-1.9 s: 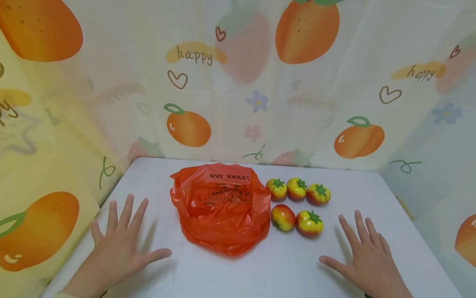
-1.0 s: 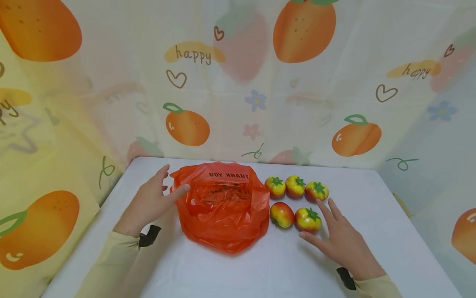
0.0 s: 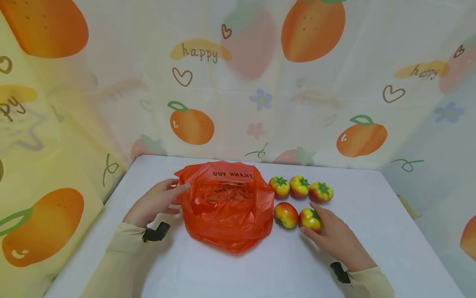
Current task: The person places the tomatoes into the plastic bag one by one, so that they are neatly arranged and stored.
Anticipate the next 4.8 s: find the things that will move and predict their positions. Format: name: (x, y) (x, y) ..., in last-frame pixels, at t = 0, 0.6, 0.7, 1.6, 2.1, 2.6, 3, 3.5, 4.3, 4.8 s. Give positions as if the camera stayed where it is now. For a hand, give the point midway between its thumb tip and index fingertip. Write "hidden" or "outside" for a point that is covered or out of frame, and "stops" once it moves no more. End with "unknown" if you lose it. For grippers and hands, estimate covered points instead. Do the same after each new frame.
yellow-red tomato: (311, 220) (311, 212) (311, 203) (231, 176) (215, 185) (210, 190) (210, 190) stops
left hand: (183, 184) (186, 189) (186, 189) (185, 191) (184, 191) (184, 192) stops
right hand: (300, 216) (301, 208) (299, 199) (222, 175) (206, 186) (203, 188) (202, 187) (219, 184) (277, 210) (273, 211)

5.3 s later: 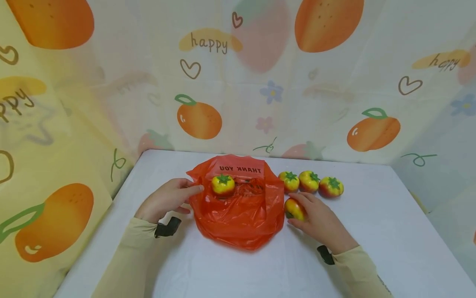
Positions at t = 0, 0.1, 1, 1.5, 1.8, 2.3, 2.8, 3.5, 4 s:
yellow-red tomato: (295, 209) (295, 209) (295, 209) (299, 207) (299, 206) (303, 186) (255, 174) (244, 179) (244, 183)
right hand: (284, 207) (284, 207) (284, 207) (288, 203) (289, 202) (293, 183) (245, 171) (234, 175) (235, 180)

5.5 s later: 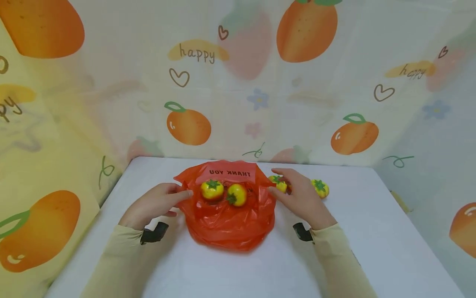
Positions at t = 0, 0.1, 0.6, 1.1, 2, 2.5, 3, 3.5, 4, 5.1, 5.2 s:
yellow-red tomato: (321, 189) (321, 189) (321, 189) (316, 189) (316, 189) (319, 188) (319, 183) (313, 179) (280, 176) (210, 207) (207, 210)
right hand: (266, 180) (274, 180) (304, 178) (307, 184) (306, 187) (310, 186) (311, 181) (303, 178) (271, 175) (200, 208) (198, 211)

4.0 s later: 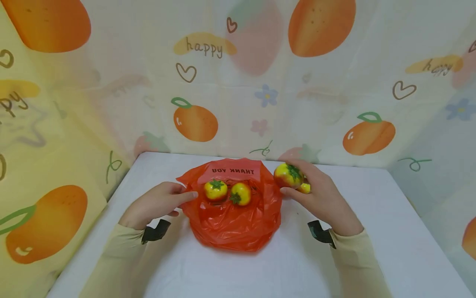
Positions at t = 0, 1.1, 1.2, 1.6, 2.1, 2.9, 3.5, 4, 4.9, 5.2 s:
yellow-red tomato: (288, 176) (213, 206) (210, 209) (211, 214) (209, 219) stops
right hand: (278, 175) (204, 207) (202, 210) (203, 216) (200, 220) (213, 203) (278, 179) (298, 176) (295, 181) (295, 182)

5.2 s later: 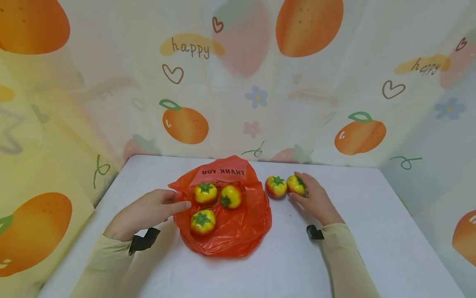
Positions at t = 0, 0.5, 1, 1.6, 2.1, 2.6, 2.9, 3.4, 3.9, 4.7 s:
yellow-red tomato: (297, 185) (297, 185) (302, 182) (302, 180) (285, 180) (240, 187) (221, 201) (226, 213) (228, 217) (228, 221)
right hand: (287, 183) (288, 183) (294, 180) (293, 178) (275, 180) (230, 190) (211, 202) (216, 215) (218, 220) (218, 224)

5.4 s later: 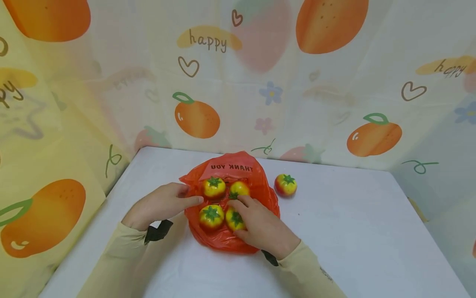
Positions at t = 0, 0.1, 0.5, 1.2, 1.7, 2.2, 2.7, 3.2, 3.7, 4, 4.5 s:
right hand: (227, 218) (228, 214) (254, 185) (276, 176) (274, 180) (275, 181) (275, 182) (275, 181) stops

